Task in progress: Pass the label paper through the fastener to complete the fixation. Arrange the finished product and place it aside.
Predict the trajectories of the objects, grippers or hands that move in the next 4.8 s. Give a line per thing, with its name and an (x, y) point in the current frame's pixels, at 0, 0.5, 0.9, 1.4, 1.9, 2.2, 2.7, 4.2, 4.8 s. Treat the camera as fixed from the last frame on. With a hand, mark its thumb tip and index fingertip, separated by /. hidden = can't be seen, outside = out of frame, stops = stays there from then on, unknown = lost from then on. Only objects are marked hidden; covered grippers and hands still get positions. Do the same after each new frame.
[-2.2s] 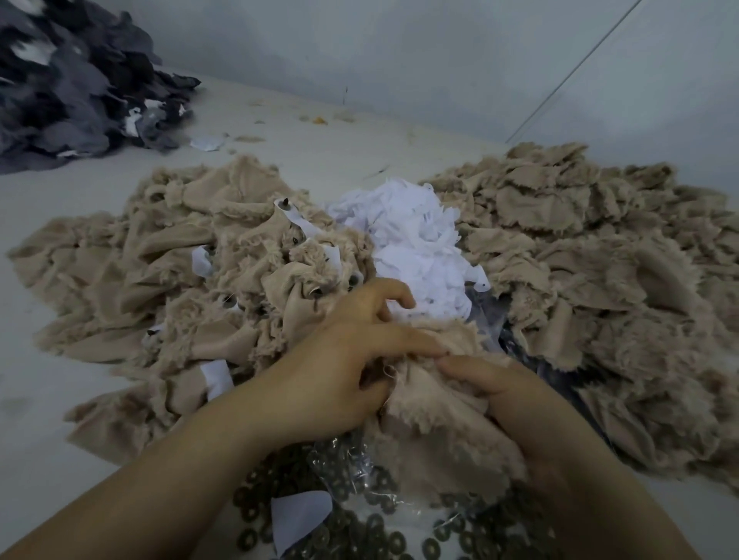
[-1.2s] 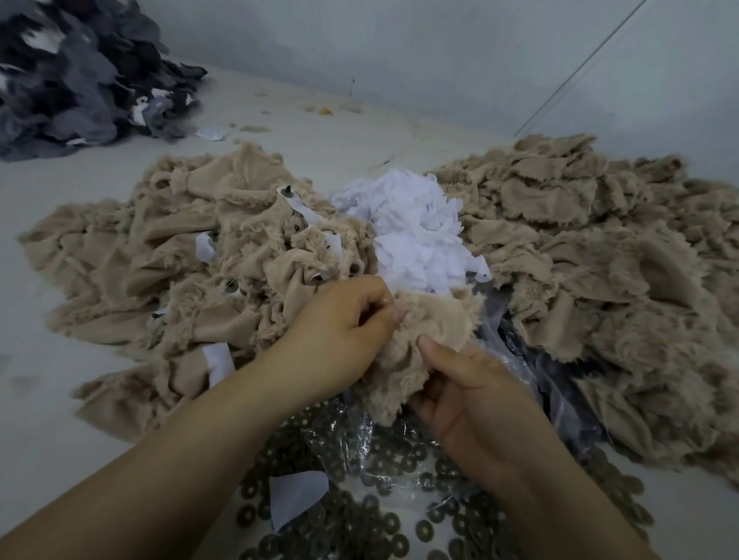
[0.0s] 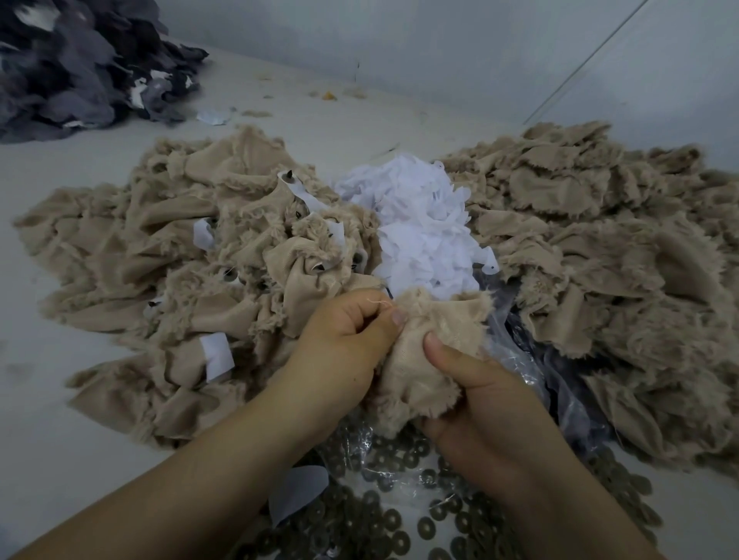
left hand: (398, 303)/(387, 339) (404, 306)/(383, 350) (409, 306)/(397, 356) (410, 318)/(391, 360) (416, 318)/(408, 362) (413, 322)/(399, 367) (410, 322)/(395, 362) (405, 308)/(388, 348) (412, 316)/(405, 350)
right hand: (418, 335)/(389, 318) (421, 331)/(387, 319) (426, 334)/(386, 319) (420, 338)/(391, 326) (416, 344)/(377, 333) (416, 345)/(376, 337) (416, 345)/(377, 332) (479, 305)/(465, 353) (523, 347)/(512, 341)

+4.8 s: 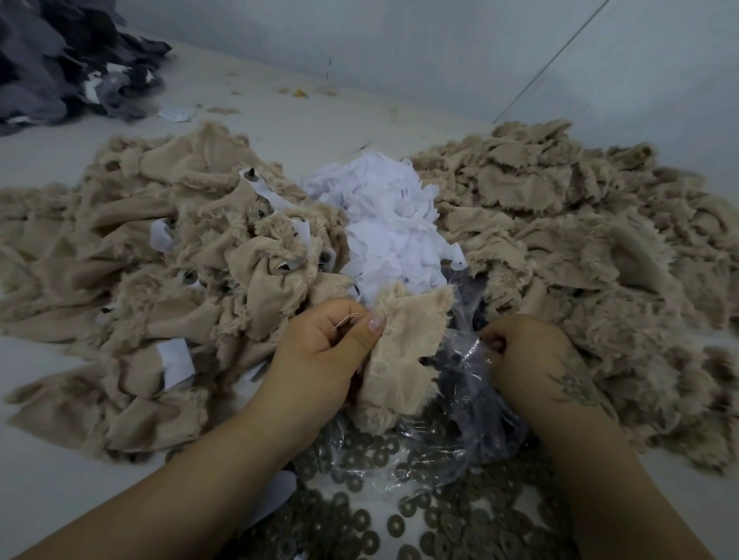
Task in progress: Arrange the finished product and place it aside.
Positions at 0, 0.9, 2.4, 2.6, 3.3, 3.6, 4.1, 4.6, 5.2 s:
beige furry fabric piece: (402, 352) (400, 349) (417, 341) (413, 340) (420, 347) (419, 348) (414, 354) (431, 339) (430, 342)
left hand: (377, 315)/(371, 350) (368, 307)/(362, 345) (397, 336)/(391, 347) (390, 331)/(387, 346) (399, 333)/(404, 319) (399, 345)/(404, 330) (373, 362)/(371, 362) (428, 453)/(433, 451) (475, 487)/(459, 495)
right hand: (491, 341)/(481, 336) (451, 344)/(428, 357) (415, 353)/(423, 372) (414, 339)/(424, 373) (403, 330)/(398, 330) (408, 336)/(405, 337) (397, 341)/(412, 316) (465, 301)/(503, 263) (455, 301)/(488, 270)

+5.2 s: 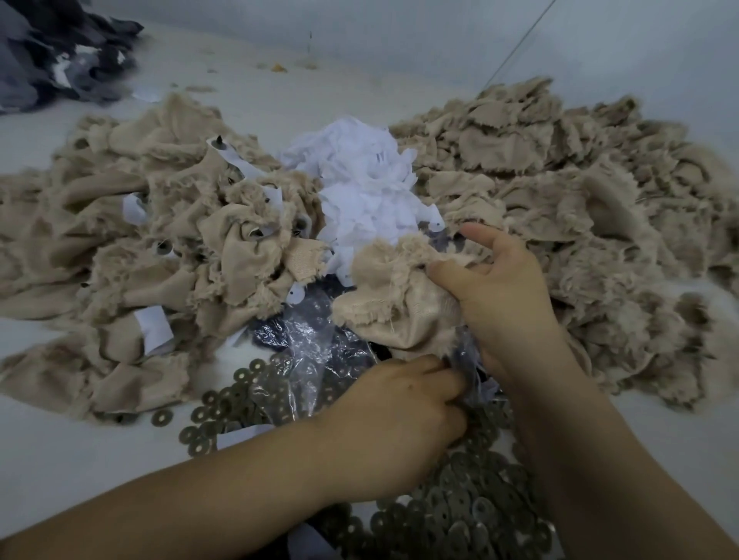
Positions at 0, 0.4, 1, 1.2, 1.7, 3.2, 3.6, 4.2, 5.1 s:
beige furry fabric piece: (404, 298) (418, 309) (403, 312) (407, 313) (399, 317) (382, 313) (376, 315) (387, 319) (345, 297)
left hand: (450, 430)/(434, 437) (403, 273)/(404, 286) (388, 275)/(401, 272) (385, 280)/(391, 267) (389, 286)/(386, 281) (352, 248)/(349, 274) (354, 250)/(356, 273) (367, 275)/(359, 284) (324, 265)/(323, 269)
right hand: (427, 256)/(459, 224) (412, 269)/(430, 230) (393, 277)/(396, 275) (398, 268)/(395, 278) (391, 270)/(381, 287) (402, 270)/(423, 247) (382, 265)/(368, 289) (380, 276)/(345, 281) (379, 336)/(371, 333)

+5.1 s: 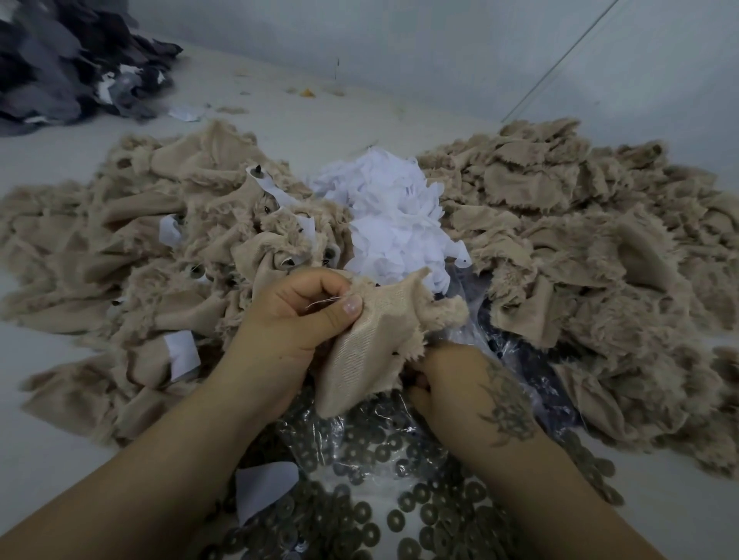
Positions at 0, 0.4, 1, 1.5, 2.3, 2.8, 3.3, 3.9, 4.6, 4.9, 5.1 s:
beige furry fabric piece: (379, 337) (380, 342) (386, 349) (411, 357) (410, 362) (411, 362) (415, 365) (414, 366) (400, 368) (393, 371) (394, 375)
white U-shaped label paper: hidden hidden hidden hidden hidden hidden hidden hidden (378, 295) (376, 318) (392, 322)
small black stud fastener: hidden hidden hidden hidden hidden hidden (409, 336) (407, 341) (404, 346) (395, 354) (396, 352)
left hand: (358, 303)/(359, 309) (366, 311)/(357, 313) (375, 319)/(366, 320) (411, 342)/(391, 344) (402, 334)/(394, 348) (392, 330)/(397, 339) (400, 332)/(394, 346) (407, 344)/(404, 346) (363, 244)/(371, 260) (386, 262)/(393, 274) (414, 296)/(422, 299)
right hand: (404, 374)/(395, 368) (424, 343)/(401, 351) (422, 328)/(416, 320) (407, 330)/(404, 317) (406, 332)/(409, 347) (415, 324)/(399, 319) (416, 326)/(403, 320) (403, 331)/(444, 275) (406, 331)/(427, 280) (397, 335)/(414, 274) (400, 332)/(422, 255)

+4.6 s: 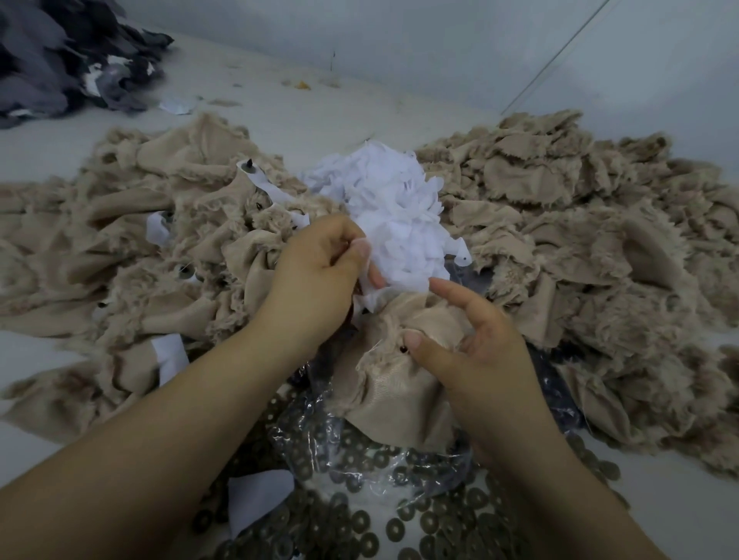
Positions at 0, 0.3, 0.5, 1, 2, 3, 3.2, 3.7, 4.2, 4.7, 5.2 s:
beige furry fabric piece: (398, 372) (391, 375) (393, 380) (396, 369) (399, 379) (400, 374) (399, 374) (391, 383) (395, 383) (396, 386) (390, 399)
white U-shaped label paper: (375, 296) (374, 320) (390, 324) (389, 297) (414, 318) (410, 317) (408, 317) (403, 316) (411, 321) (409, 322) (400, 324)
white label paper: hidden hidden hidden hidden hidden (350, 349) (365, 292) hidden hidden hidden (352, 282)
small black stud fastener: (403, 349) (394, 357) (395, 355) (413, 341) (417, 347) (427, 344) (426, 344) (409, 356) (418, 349) (418, 350) (404, 363)
left hand: (359, 242)/(368, 259) (384, 261)/(391, 273) (413, 296)/(422, 299) (395, 309)/(423, 289) (391, 330)/(450, 284) (360, 344)/(371, 361) (342, 280)/(369, 286) (382, 288)/(404, 269) (374, 317)/(419, 292) (391, 319)/(394, 313) (409, 325)/(380, 358)
right hand: (405, 333)/(426, 279) (395, 337)/(413, 274) (399, 334)/(422, 254) (418, 325)/(427, 313) (420, 326)/(430, 293) (428, 323)/(434, 334) (426, 323)/(432, 334) (408, 330)/(415, 344) (418, 325)/(422, 336) (415, 329)/(421, 335) (403, 333)/(395, 303)

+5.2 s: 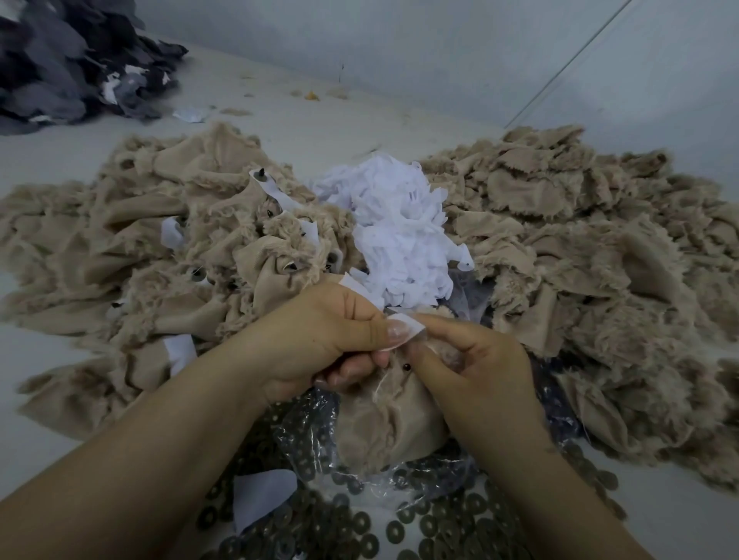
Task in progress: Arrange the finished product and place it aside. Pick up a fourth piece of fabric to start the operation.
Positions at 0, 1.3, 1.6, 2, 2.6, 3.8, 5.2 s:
beige furry fabric piece: (393, 402) (392, 400) (395, 399) (405, 391) (397, 390) (401, 391) (394, 387)
white U-shaped label paper: (404, 329) (422, 307) (425, 359) (426, 354) (425, 332) (420, 332) (412, 339)
left hand: (412, 330)/(383, 362) (424, 287)/(419, 316) (427, 321)/(433, 323) (405, 391)/(383, 378) (416, 345)/(409, 350) (412, 351)/(402, 354) (362, 528)/(384, 506)
right hand: (407, 339)/(399, 309) (410, 338)/(411, 356) (414, 342)/(407, 350) (421, 338)/(415, 335) (418, 344)/(405, 339) (415, 335)/(413, 336) (405, 343)/(405, 337)

